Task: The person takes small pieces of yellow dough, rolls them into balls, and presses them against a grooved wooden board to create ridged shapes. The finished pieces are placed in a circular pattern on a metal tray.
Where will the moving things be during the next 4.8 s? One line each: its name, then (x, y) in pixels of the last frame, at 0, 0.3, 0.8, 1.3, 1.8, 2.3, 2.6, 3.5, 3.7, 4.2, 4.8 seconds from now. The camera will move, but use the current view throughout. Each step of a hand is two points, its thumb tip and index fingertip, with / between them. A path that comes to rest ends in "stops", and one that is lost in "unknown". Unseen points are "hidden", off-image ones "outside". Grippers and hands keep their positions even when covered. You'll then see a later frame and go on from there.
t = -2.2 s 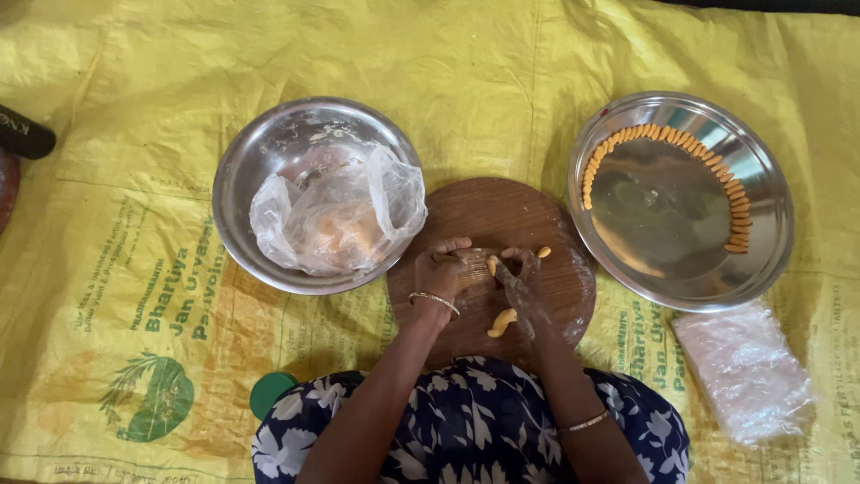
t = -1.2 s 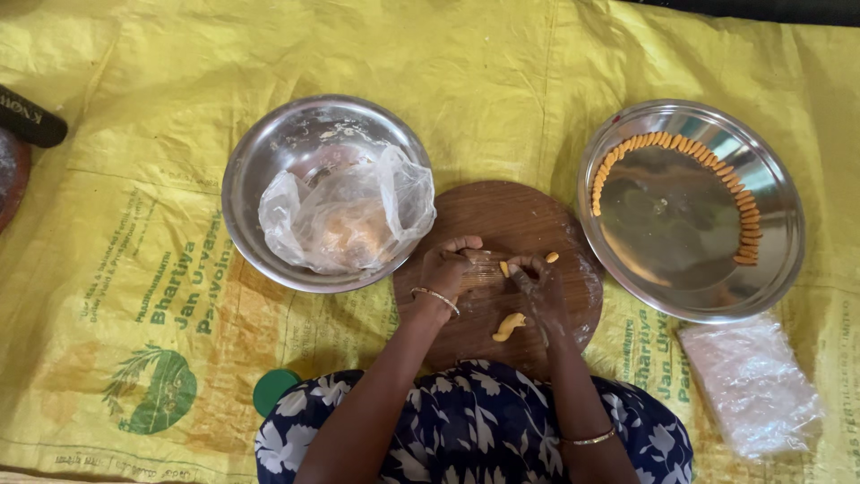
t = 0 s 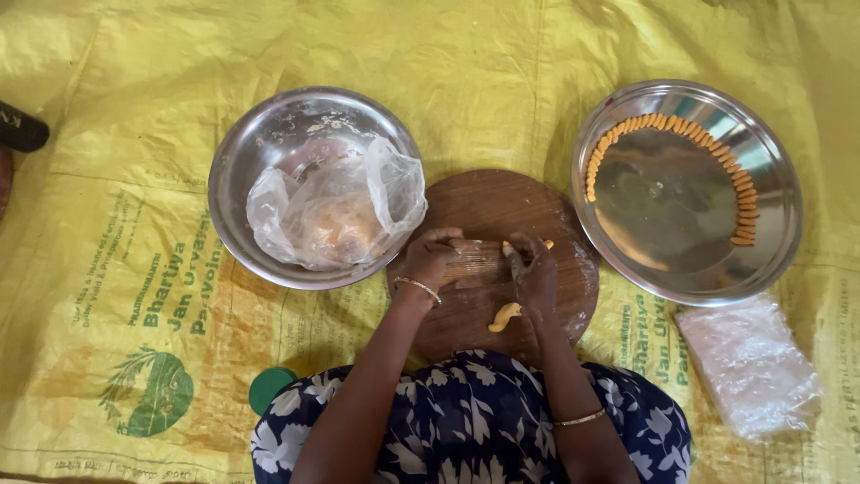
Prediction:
grooved wooden board: (469, 259) (475, 265) (475, 269) (460, 258) (443, 255) stops
ridged yellow dough piece: (507, 247) (527, 250) (612, 236) (629, 237) (592, 223) (598, 218) (598, 217) (586, 209) stops
left hand: (458, 251)/(460, 232) (431, 259)/(427, 241) (433, 289)/(421, 255) (462, 291)/(475, 266) (483, 287)/(484, 257) stops
right hand: (508, 248)/(514, 236) (529, 249)/(526, 239) (605, 240)/(613, 230) (628, 243)/(633, 231) (597, 225)/(597, 217) (606, 219)/(603, 211) (604, 225)/(601, 213) (590, 219)/(590, 204) (590, 221)/(589, 207) (586, 217)/(589, 205) (543, 259)/(538, 252)

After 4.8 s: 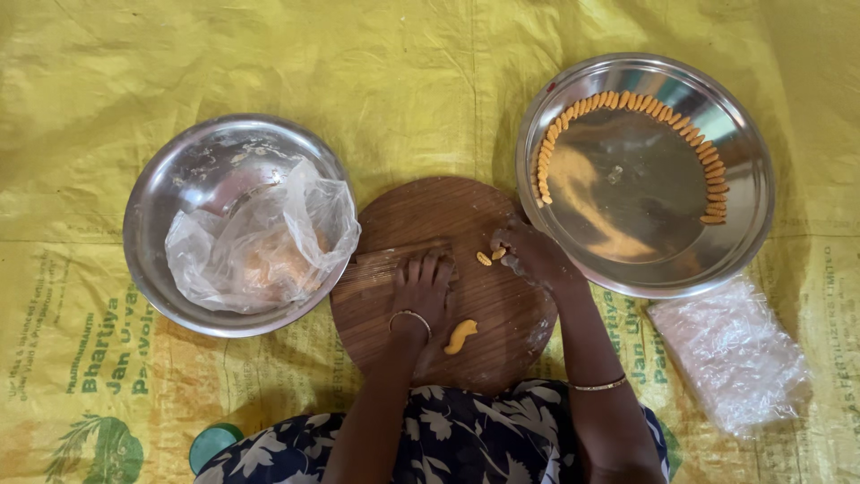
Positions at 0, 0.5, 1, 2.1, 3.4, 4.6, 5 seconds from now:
ridged yellow dough piece: (499, 253) (496, 222) (547, 189) (564, 198) (552, 204) (557, 208) (557, 208)
ridged yellow dough piece: (484, 258) (484, 258) (484, 258) (484, 258) (484, 258) hidden (568, 198)
right hand: (504, 259)/(497, 252) (503, 230)/(501, 220) (555, 194)/(546, 180) (565, 204)/(565, 195) (554, 207)/(554, 198) (477, 249)/(469, 237) (576, 201)/(575, 193)

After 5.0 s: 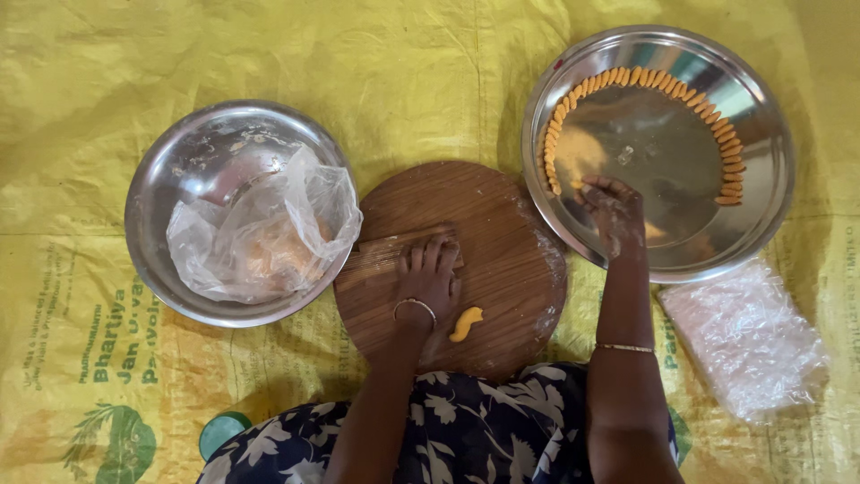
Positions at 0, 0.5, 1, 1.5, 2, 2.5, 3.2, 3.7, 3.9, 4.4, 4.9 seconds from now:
strip of yellow dough: (466, 323) (466, 323) (466, 323) (466, 323) (466, 323) (486, 310) (414, 287) (419, 288) (423, 285) (432, 278) (429, 276)
ridged yellow dough piece: (576, 184) (564, 195) (562, 194) (561, 194) (572, 211) stops
left hand: (455, 280)/(450, 247) (456, 279)/(453, 248) (456, 280)/(452, 248) (457, 279)/(452, 248) (461, 274)/(455, 236) (453, 277)/(455, 249) (446, 265)/(437, 255) (448, 266)/(443, 268) (451, 267)/(450, 270) (447, 265)/(453, 259) (451, 265)/(453, 261)
right hand: (585, 187)/(584, 179) (571, 198)/(571, 189) (569, 197)/(568, 189) (568, 195)/(571, 189) (503, 242)/(501, 249) (490, 305)/(497, 278) (448, 282)/(443, 259) (446, 279)/(446, 263) (453, 273)/(455, 259) (463, 267)/(455, 251) (467, 259)/(467, 261)

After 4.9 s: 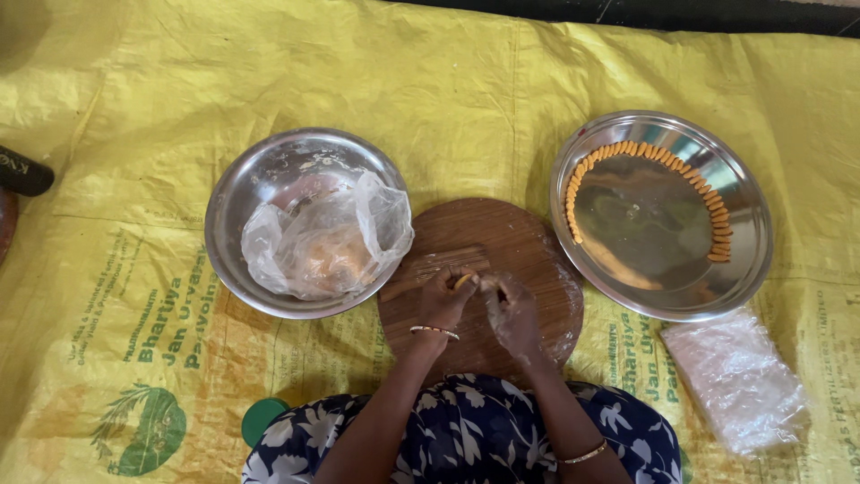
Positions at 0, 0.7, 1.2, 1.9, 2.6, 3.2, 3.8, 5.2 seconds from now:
strip of yellow dough: (464, 281) (465, 278) (466, 286) (468, 300) (468, 300) (468, 300) (468, 300) (462, 279)
left hand: (476, 280)/(476, 278) (466, 273)/(484, 272) (459, 282)/(477, 265) (546, 344)/(552, 285) (511, 295)/(505, 249) (529, 308)/(502, 248) (466, 275)/(454, 250) (480, 278)/(473, 274)
right hand: (487, 280)/(484, 283) (494, 285)/(481, 277) (472, 314)/(469, 254) (560, 282)/(521, 242) (511, 292)/(462, 261) (550, 268)/(484, 242) (513, 270)/(506, 268) (482, 284)/(480, 269)

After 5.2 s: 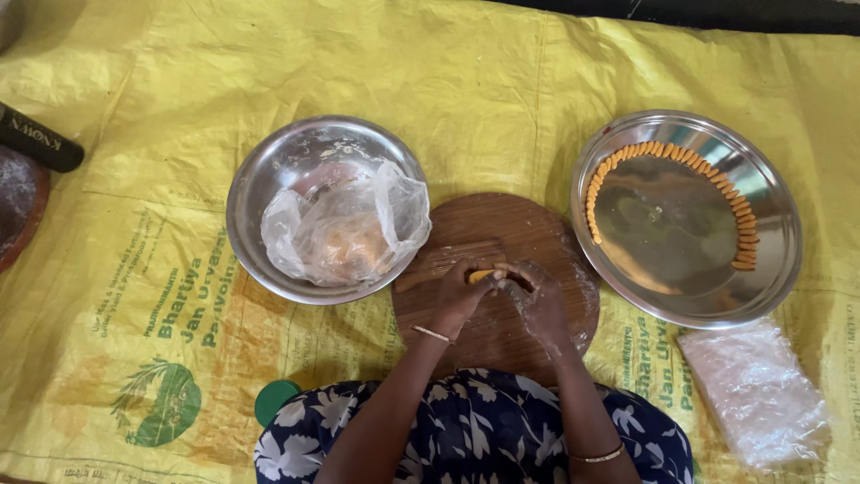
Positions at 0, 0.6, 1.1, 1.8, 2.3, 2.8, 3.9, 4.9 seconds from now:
strip of yellow dough: (481, 276) (478, 277) (478, 285) (474, 309) (474, 309) (474, 309) hidden hidden
small yellow dough ball: hidden (502, 277) (537, 261) hidden hidden hidden hidden hidden
left hand: (498, 276)/(491, 271) (491, 275)/(484, 274) (489, 282)/(490, 274) (505, 279)/(544, 277) (519, 301)/(542, 299) (522, 291)/(530, 286) (527, 314)/(546, 263) (506, 282)/(490, 243)
right hand: (500, 282)/(499, 266) (499, 282)/(501, 274) (545, 264)/(540, 258) (503, 299)/(499, 252) (526, 289)/(540, 236) (563, 289)/(532, 249) (517, 308)/(518, 273) (498, 294)/(482, 289)

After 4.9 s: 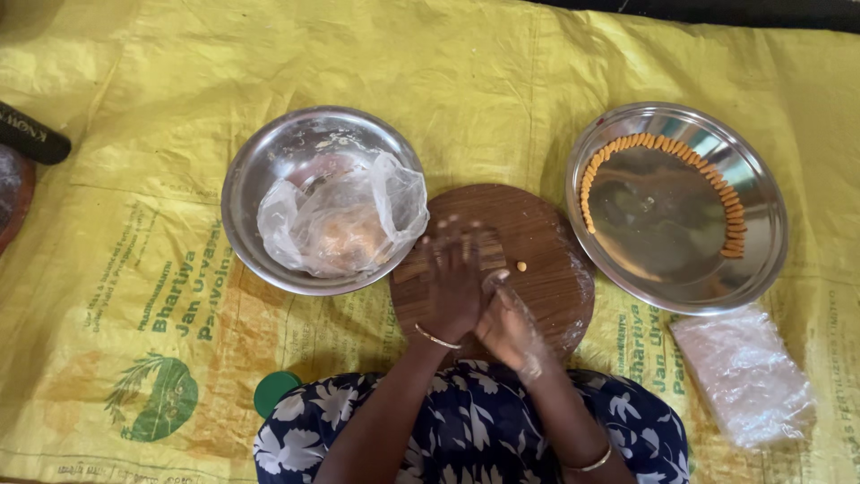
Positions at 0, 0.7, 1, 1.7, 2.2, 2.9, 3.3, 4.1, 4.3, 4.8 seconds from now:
strip of yellow dough: hidden (477, 288) (495, 280) (482, 270) (475, 267) (480, 273) (481, 291) (478, 289) hidden hidden
left hand: (502, 276)/(486, 237) (479, 304)/(472, 278) (496, 272)/(484, 265) (501, 270)/(500, 269) (493, 265)/(496, 261) (503, 272)/(502, 270) (480, 268)/(478, 260) (547, 315)/(527, 272) (505, 272)/(483, 236) (510, 263)/(493, 219)
right hand: (494, 288)/(478, 283) (554, 262)/(555, 251) (513, 278)/(507, 261) (500, 280)/(505, 274) (501, 281)/(501, 261) (527, 261)/(515, 265) (510, 265)/(502, 260) (543, 270)/(504, 240) (525, 269)/(483, 259) (525, 280)/(490, 266)

